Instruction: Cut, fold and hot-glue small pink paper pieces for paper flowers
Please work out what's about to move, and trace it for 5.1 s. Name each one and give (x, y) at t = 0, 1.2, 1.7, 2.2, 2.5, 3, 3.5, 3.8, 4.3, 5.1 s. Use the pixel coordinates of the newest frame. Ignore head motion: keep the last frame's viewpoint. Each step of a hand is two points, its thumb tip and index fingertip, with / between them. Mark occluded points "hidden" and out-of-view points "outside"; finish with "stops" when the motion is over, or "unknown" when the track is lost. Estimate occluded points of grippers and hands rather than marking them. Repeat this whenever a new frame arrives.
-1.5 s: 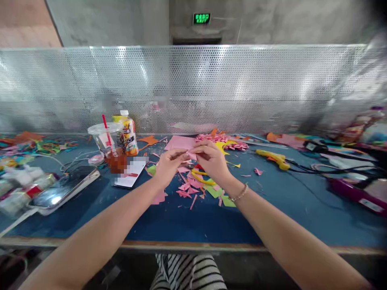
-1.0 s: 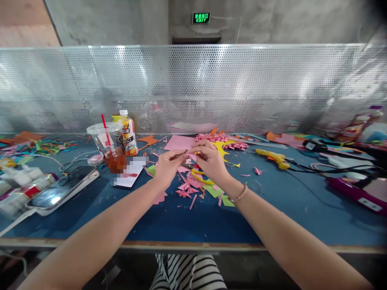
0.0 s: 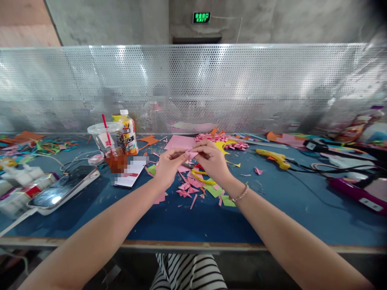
small folded pink paper piece: (192, 155) (192, 154) (189, 154) (189, 158) (188, 159) (185, 154) (186, 156) (186, 156) (186, 157) (185, 159)
left hand: (189, 154)/(188, 151) (190, 154)/(188, 152) (188, 154)/(188, 155) (190, 156)/(187, 157) (191, 159)/(187, 159) (184, 154)/(183, 154) stops
right hand: (195, 153)/(190, 153) (194, 155)/(197, 145) (191, 153)/(191, 149) (191, 153)/(193, 158) (191, 155)/(191, 158) (192, 155)/(187, 149) (192, 154)/(187, 152) (193, 155)/(187, 153) (193, 155)/(186, 155) (193, 162)/(185, 163)

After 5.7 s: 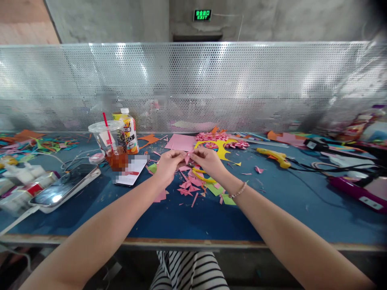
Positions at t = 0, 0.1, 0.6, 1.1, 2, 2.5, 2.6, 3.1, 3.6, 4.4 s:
left hand: (188, 153)/(187, 154) (188, 154)/(187, 155) (188, 162)/(189, 165) (190, 162)/(189, 163) (189, 157)/(185, 156) (190, 158)/(188, 156) (190, 158)/(189, 156) (188, 157)/(189, 154) (186, 156)/(187, 154) (190, 158)/(191, 156)

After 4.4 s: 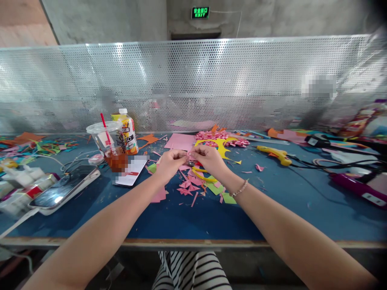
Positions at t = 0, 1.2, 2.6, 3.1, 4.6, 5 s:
left hand: (189, 158)/(190, 155) (187, 154)/(186, 154) (185, 151)/(186, 153) (187, 152)/(186, 153) (186, 156)/(187, 156) (185, 152)/(183, 149)
right hand: (191, 154)/(190, 156) (193, 152)/(195, 154) (192, 152)/(194, 151) (189, 152)/(190, 152) (190, 155)/(190, 158) (193, 151)/(191, 145)

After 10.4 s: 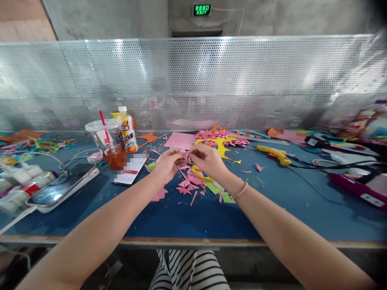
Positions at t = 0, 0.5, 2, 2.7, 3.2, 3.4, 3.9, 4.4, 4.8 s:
right hand: (192, 155)/(189, 156) (191, 155)/(188, 155) (188, 153)/(184, 154) (189, 153)/(187, 155) (190, 154)/(184, 153) (191, 155)/(183, 153) (190, 158)/(182, 153) (190, 162)/(183, 155) (192, 163)/(181, 153)

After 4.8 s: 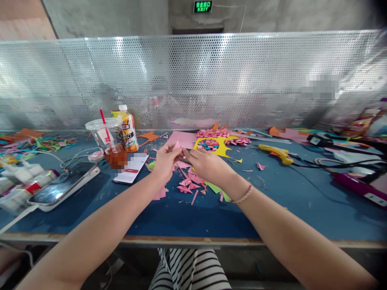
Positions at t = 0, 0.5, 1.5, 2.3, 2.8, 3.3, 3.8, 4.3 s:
small folded pink paper piece: (179, 148) (181, 149) (185, 149) (184, 151) (187, 154) (187, 154) (187, 149) (188, 150)
left hand: (185, 149)/(179, 146) (186, 152)/(182, 144) (188, 152)/(186, 147) stops
right hand: (192, 162)/(181, 152) (190, 151)/(190, 157) (189, 153)/(193, 156) (190, 153)/(192, 156) (190, 151)/(191, 153) (194, 151)/(187, 152) (191, 150)/(191, 148) (192, 150)/(191, 149)

